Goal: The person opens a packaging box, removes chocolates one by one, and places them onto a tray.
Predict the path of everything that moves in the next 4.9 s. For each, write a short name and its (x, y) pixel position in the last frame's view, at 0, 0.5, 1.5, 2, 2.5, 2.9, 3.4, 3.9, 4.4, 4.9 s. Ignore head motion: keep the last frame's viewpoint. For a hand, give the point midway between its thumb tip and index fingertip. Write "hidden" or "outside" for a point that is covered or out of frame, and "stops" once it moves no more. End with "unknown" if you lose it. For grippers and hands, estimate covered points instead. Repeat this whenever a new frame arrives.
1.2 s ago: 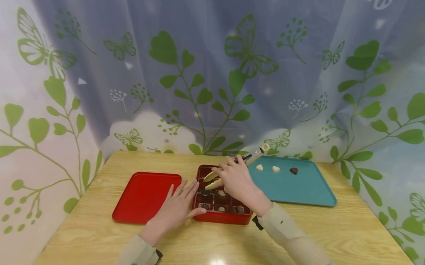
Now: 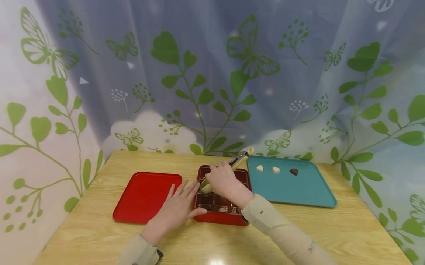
metal tongs with cream tips: (227, 171) (225, 164) (228, 164) (211, 162) (219, 156) (217, 164) (230, 163) (262, 169) (292, 182) (294, 186)
dark oval chocolate: hidden hidden hidden hidden hidden hidden (203, 182) (233, 179) (259, 175) (261, 179)
right hand: (212, 178) (210, 177) (212, 175) (206, 176) (208, 169) (206, 179) (212, 174) (238, 163) (269, 169) (272, 173)

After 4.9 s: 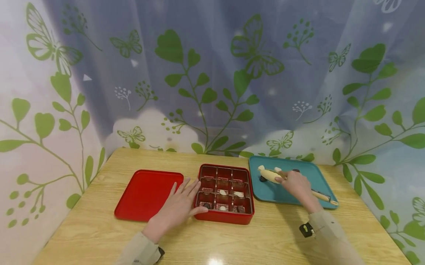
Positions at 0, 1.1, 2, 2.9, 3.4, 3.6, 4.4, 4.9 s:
metal tongs with cream tips: (296, 186) (292, 175) (247, 161) (233, 164) (243, 165) (255, 165) (308, 162) (316, 172)
white oval chocolate: (223, 192) (223, 192) (223, 192) (223, 192) (223, 190) (225, 185) (271, 168) (281, 179)
right hand: (273, 173) (267, 164) (231, 173) (226, 177) (230, 176) (236, 173) (281, 163) (289, 174)

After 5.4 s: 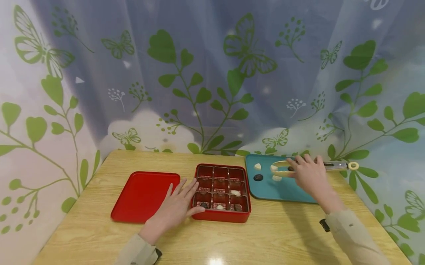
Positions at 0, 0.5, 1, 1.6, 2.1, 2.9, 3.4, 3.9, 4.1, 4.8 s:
metal tongs with cream tips: (312, 167) (292, 166) (269, 168) (255, 170) (263, 170) (297, 170) (337, 171) (327, 167) (325, 168) (310, 172)
white oval chocolate: (236, 193) (236, 193) (236, 193) (236, 191) (234, 188) (254, 171) (296, 171) (297, 177) (294, 177) (294, 177)
right hand: (285, 165) (263, 167) (247, 176) (241, 183) (242, 179) (272, 165) (306, 167) (301, 172) (298, 172) (284, 163)

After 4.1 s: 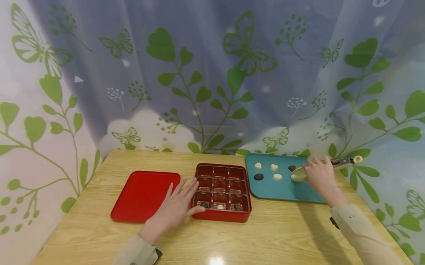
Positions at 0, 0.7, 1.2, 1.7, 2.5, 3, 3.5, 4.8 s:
metal tongs with cream tips: (326, 167) (311, 171) (263, 170) (227, 170) (213, 177) (241, 176) (285, 170) (302, 182)
dark shell-shaped chocolate: (205, 205) (205, 205) (205, 205) (205, 205) (202, 204) (205, 194) (239, 174) (262, 185)
right hand: (299, 172) (284, 163) (241, 173) (213, 181) (204, 191) (222, 180) (260, 167) (278, 179)

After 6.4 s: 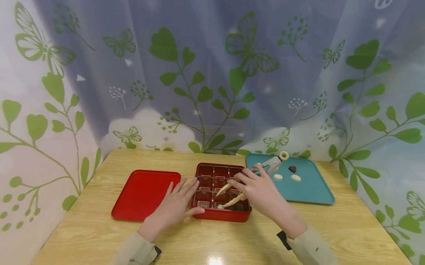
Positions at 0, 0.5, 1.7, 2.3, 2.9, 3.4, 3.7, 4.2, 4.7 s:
metal tongs with cream tips: (253, 177) (230, 175) (281, 176) (321, 175) (327, 185) (324, 188) (326, 187) (318, 180) (278, 173)
white shell-shaped chocolate: (220, 207) (220, 207) (238, 180) (274, 168) (284, 184) (281, 189) stops
right hand: (234, 185) (221, 187) (257, 173) (292, 167) (300, 180) (297, 183) (298, 180) (286, 175) (256, 180)

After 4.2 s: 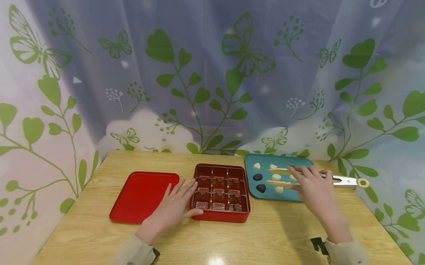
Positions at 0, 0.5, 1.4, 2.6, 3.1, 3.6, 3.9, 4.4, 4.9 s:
metal tongs with cream tips: (316, 180) (277, 173) (246, 177) (305, 170) (342, 176) (343, 184) (341, 187) (338, 194) hidden
brown ridged chocolate: (238, 208) (238, 208) (236, 207) (257, 173) (291, 170) (299, 185) (296, 188) stops
right hand: (284, 175) (254, 180) (238, 189) (278, 167) (310, 169) (314, 181) (313, 184) (308, 182) unknown

